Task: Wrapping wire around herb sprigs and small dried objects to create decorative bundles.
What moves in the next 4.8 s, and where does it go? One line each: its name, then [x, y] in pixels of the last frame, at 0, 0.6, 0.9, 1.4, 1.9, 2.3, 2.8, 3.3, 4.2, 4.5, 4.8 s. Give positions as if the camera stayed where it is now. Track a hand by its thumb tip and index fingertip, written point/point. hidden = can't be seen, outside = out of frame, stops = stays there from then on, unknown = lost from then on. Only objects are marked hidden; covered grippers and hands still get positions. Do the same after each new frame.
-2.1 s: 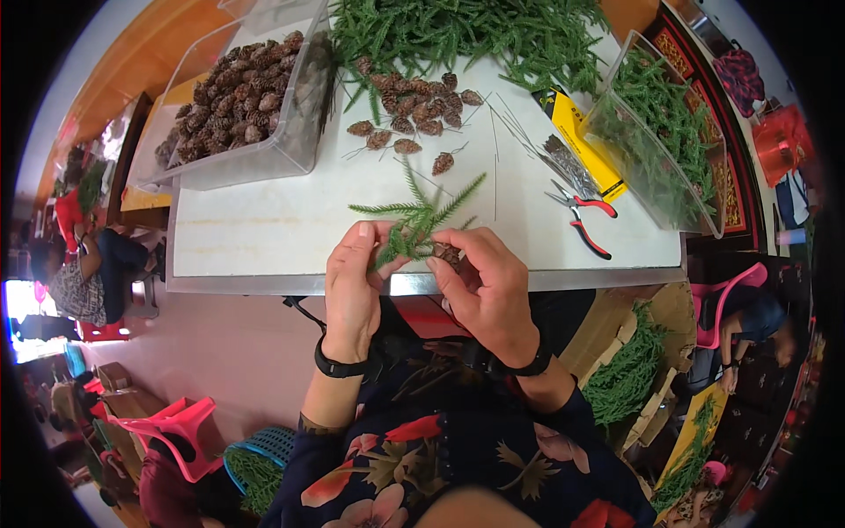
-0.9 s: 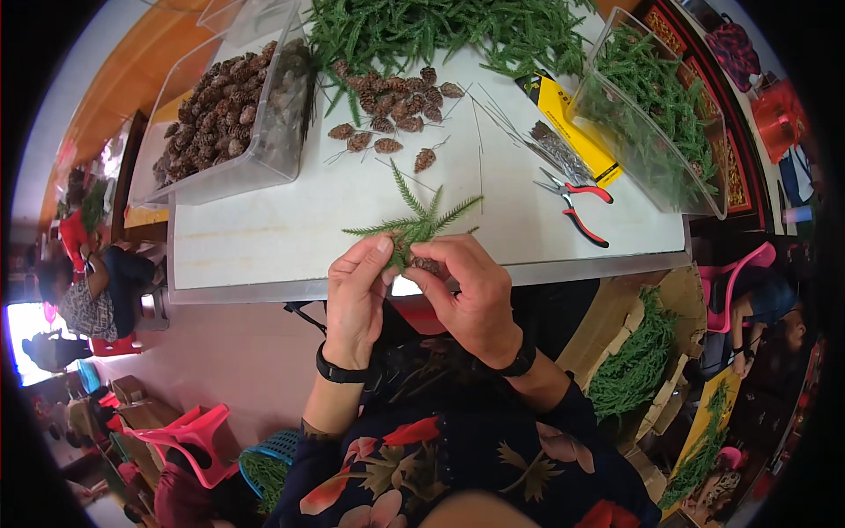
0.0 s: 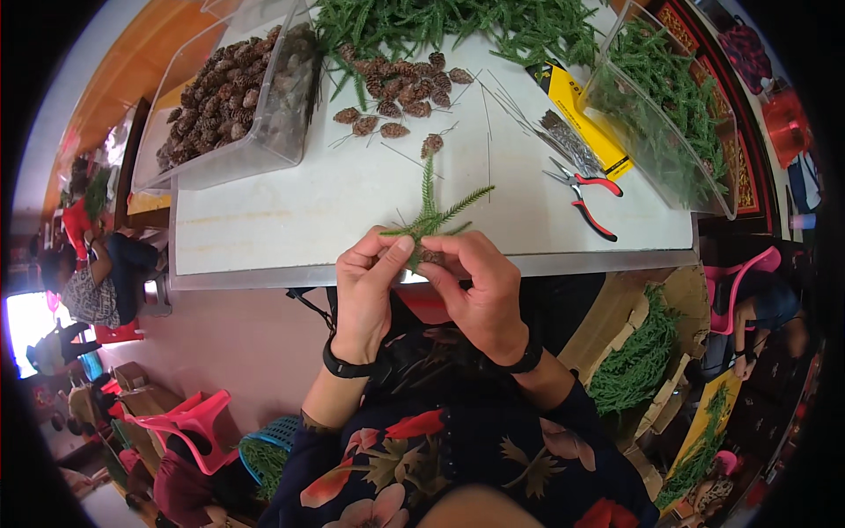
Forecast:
green sprig with pine cone: [425, 231] [417, 228] [429, 243] [456, 265] [464, 292] [451, 311] [446, 277] [455, 305] [436, 282] [429, 319] [454, 314]
left hand: [403, 241]/[408, 237] [409, 245]/[407, 243] [422, 255]/[422, 250] [451, 267]/[451, 257] [444, 276]/[456, 267] [438, 285]/[450, 282] [433, 267]/[432, 258] [437, 278]/[449, 276] [426, 271]/[428, 260] [427, 281]/[446, 283] [439, 290]/[450, 285]
right hand: [429, 264]/[433, 242] [433, 267]/[449, 247] [441, 246]/[444, 230] [456, 248]/[455, 246] [476, 250]/[467, 246] [467, 270]/[453, 269] [464, 265]/[462, 241] [464, 272]/[442, 247] [456, 261]/[442, 248] [457, 278]/[439, 268] [464, 276]/[450, 270]

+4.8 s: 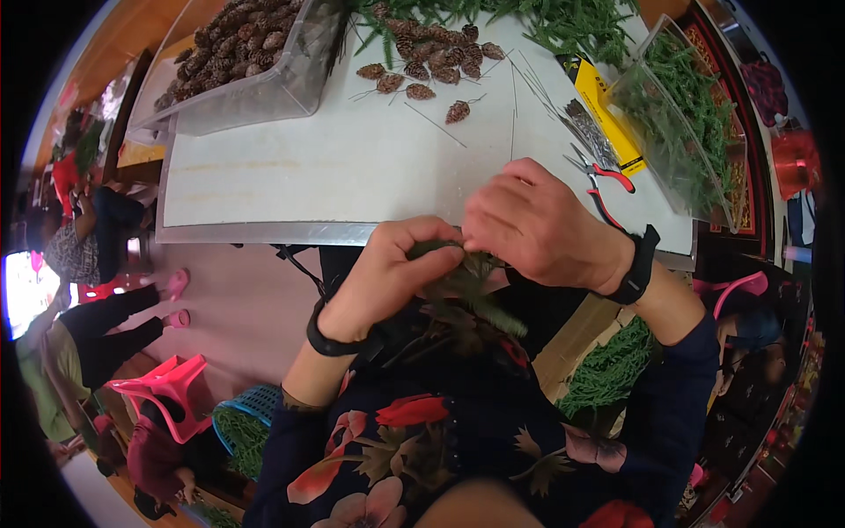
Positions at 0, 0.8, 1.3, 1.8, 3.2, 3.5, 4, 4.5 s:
green sprig with pine cone: [469, 284] [461, 287] [461, 239] [425, 238] [425, 285] [428, 255] [421, 291] [424, 286]
red-handled needle-nose pliers: [594, 178] [594, 178] [598, 179] [592, 181] [476, 224] stops
left hand: [454, 256]/[465, 253] [446, 269]/[451, 266] [435, 229]/[441, 224] [407, 211]/[411, 204] [417, 243]/[436, 231] [413, 223]/[421, 217] [415, 244]/[431, 238] [420, 242]/[436, 234]
right hand: [483, 245]/[472, 236] [479, 260]/[466, 245] [600, 212]/[614, 168] [589, 200]/[594, 177] [495, 229]/[484, 206] [484, 261]/[485, 224] [498, 226]/[485, 203] [493, 230]/[486, 207]

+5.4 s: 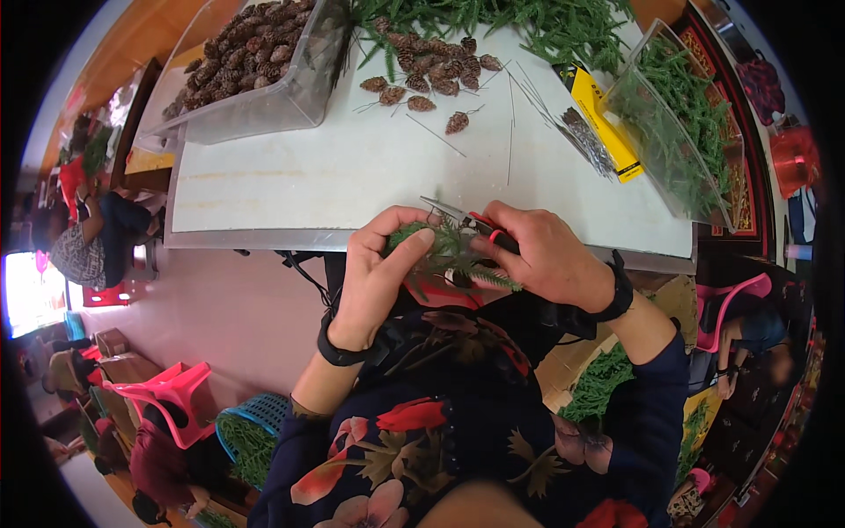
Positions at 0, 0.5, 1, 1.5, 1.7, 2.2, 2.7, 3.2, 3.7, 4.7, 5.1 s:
green sprig with pine cone: [442, 251] [446, 245] [445, 246] [444, 230] [434, 221] [445, 229] [448, 237] [448, 236] [448, 232] [432, 267] [443, 259]
red-handled needle-nose pliers: [475, 223] [483, 226] [480, 223] [482, 199] [484, 207] [484, 224] [483, 224] [477, 222] [478, 220] [474, 224] [482, 220]
left hand: [427, 235]/[436, 221] [430, 234]/[435, 212] [430, 234]/[434, 213] [426, 221]/[432, 204] [423, 221]/[425, 200] [431, 230]/[435, 209] [432, 229]/[438, 211] [428, 224]/[436, 206] [431, 221]/[434, 204] [411, 225]/[436, 227] [412, 234]/[435, 224]
right hand: [482, 253]/[494, 231] [487, 272]/[509, 235] [488, 267]/[509, 227] [528, 202]/[524, 175] [510, 232]/[517, 209] [498, 260]/[493, 238] [501, 255]/[501, 232] [489, 263]/[505, 231] [489, 262]/[506, 227] [496, 247]/[487, 220] [499, 252]/[492, 225]

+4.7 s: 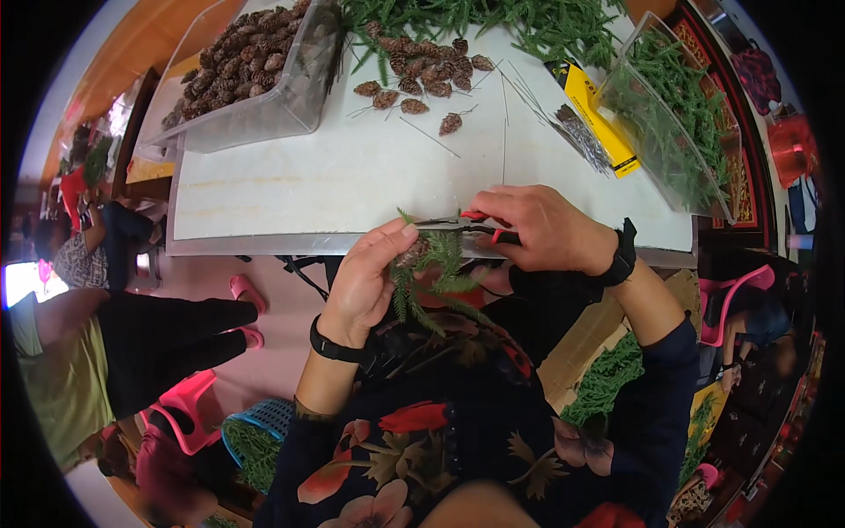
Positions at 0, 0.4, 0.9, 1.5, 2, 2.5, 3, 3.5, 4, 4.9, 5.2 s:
green sprig with pine cone: [429, 268] [440, 260] [441, 240] [438, 236] [439, 237] [435, 247] [432, 276] [436, 237] [428, 221] [420, 226] [419, 244]
red-handled needle-nose pliers: [470, 224] [477, 220] [480, 215] [474, 217] [475, 220] [476, 220] [474, 234] [488, 213] [465, 218] [461, 223] [469, 222]
left hand: [407, 227]/[431, 229] [408, 236]/[431, 225] [421, 229]/[430, 206] [421, 230]/[424, 206] [424, 233]/[425, 209] [415, 234]/[422, 210] [407, 243]/[424, 227] [416, 224]/[429, 211] [425, 228]/[414, 204] [416, 230]/[412, 207] [414, 232]/[418, 213]
right hand: [492, 247]/[483, 220] [496, 251]/[488, 225] [504, 248]/[504, 222] [500, 256]/[501, 219] [495, 255]/[504, 232] [498, 254]/[502, 227] [493, 255]/[479, 226] [499, 243]/[501, 219] [472, 249]/[487, 232] [469, 250]/[477, 229] [481, 245]/[486, 220]

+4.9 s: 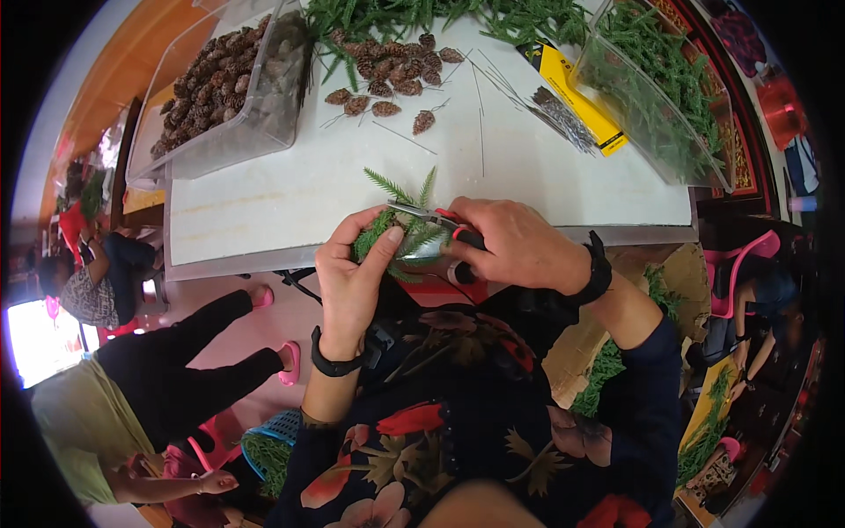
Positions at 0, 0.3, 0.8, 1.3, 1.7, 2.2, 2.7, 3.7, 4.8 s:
green sprig with pine cone: [403, 227] [404, 245] [412, 244] [413, 231] [421, 228] [666, 37] [651, 32] hidden hidden
red-handled needle-nose pliers: [442, 220] [450, 217] [457, 222] [478, 229] [492, 232] [723, 75] [702, 6] [531, 124] [570, 117]
small brown pine cone with wire: [424, 121] [424, 121] [424, 121] [424, 121] [424, 121] [424, 121] [424, 121] [424, 121] [447, 112]
left hand: [396, 233]/[390, 210] [393, 235]/[397, 215] [396, 232]/[404, 216] [405, 238]/[404, 210] [412, 237]/[408, 207] [385, 221]/[376, 204] [386, 218]/[382, 209] [394, 227]/[386, 210] [445, 108]/[450, 111]
right hand: [453, 247]/[460, 225] [464, 240]/[467, 214] [469, 258]/[463, 234] [467, 248]/[462, 225] [468, 248]/[478, 235] [679, 79]/[676, 112] [678, 10]/[682, 41] [523, 155]/[542, 124] [458, 94]/[450, 97]

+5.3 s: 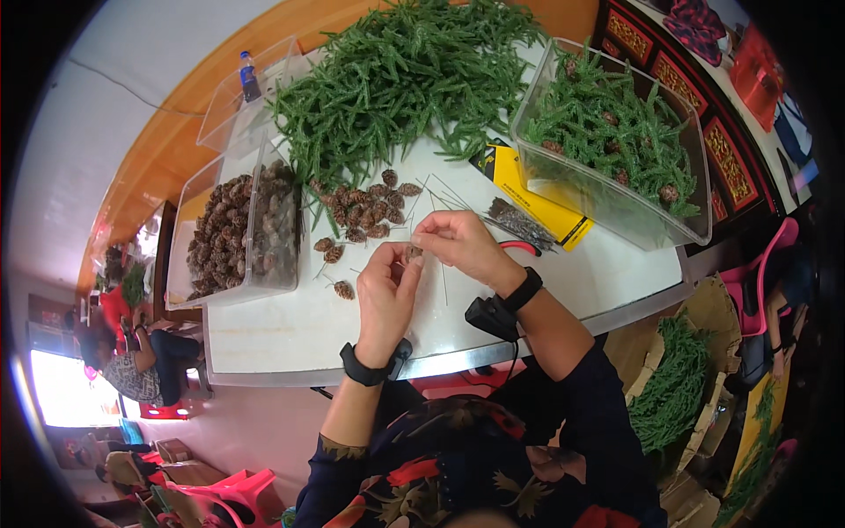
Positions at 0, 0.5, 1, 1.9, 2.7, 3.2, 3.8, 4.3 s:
small brown pine cone with wire: [413, 253] [443, 235] [468, 242] [422, 233] [419, 246] [416, 256] [399, 248] [399, 246]
green sprig: hidden hidden [451, 128] [379, 212] [378, 239] [376, 220] [382, 213] [383, 221]
left hand: [420, 260]/[414, 254] [416, 192]/[411, 190] [449, 160]/[450, 158] [428, 251]/[407, 248] [373, 221]/[371, 208] [363, 226]/[348, 200] [378, 229]/[369, 209] [380, 231]/[374, 212]
right hand: [415, 242]/[416, 243] [449, 211]/[448, 218] [471, 214]/[471, 226] [426, 211]/[413, 212] [408, 260]/[408, 255] [416, 243]/[416, 237] [399, 235]/[399, 235] [399, 233]/[403, 233]

